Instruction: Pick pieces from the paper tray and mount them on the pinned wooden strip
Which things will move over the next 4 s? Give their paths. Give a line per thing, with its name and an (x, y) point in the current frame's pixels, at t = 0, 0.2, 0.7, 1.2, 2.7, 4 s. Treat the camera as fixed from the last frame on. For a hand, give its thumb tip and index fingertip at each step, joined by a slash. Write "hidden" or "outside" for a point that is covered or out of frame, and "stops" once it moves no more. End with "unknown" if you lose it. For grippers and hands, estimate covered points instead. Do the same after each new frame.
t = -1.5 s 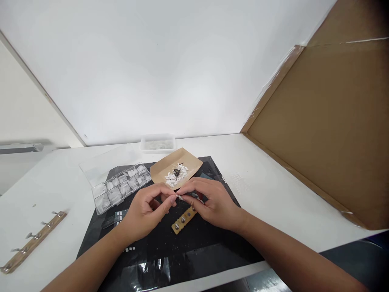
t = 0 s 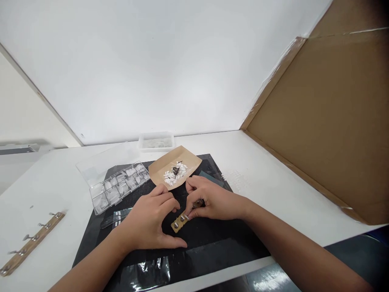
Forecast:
left hand: (186, 246)/(177, 213) (186, 244)/(177, 214) (186, 242)/(180, 217) (183, 237)/(179, 217) (174, 210)/(180, 192) (179, 226)/(179, 211)
right hand: (187, 219)/(187, 216) (187, 218)/(187, 215) (191, 216)/(186, 209) (192, 213)/(189, 211) (194, 215)/(177, 180) (194, 219)/(180, 198)

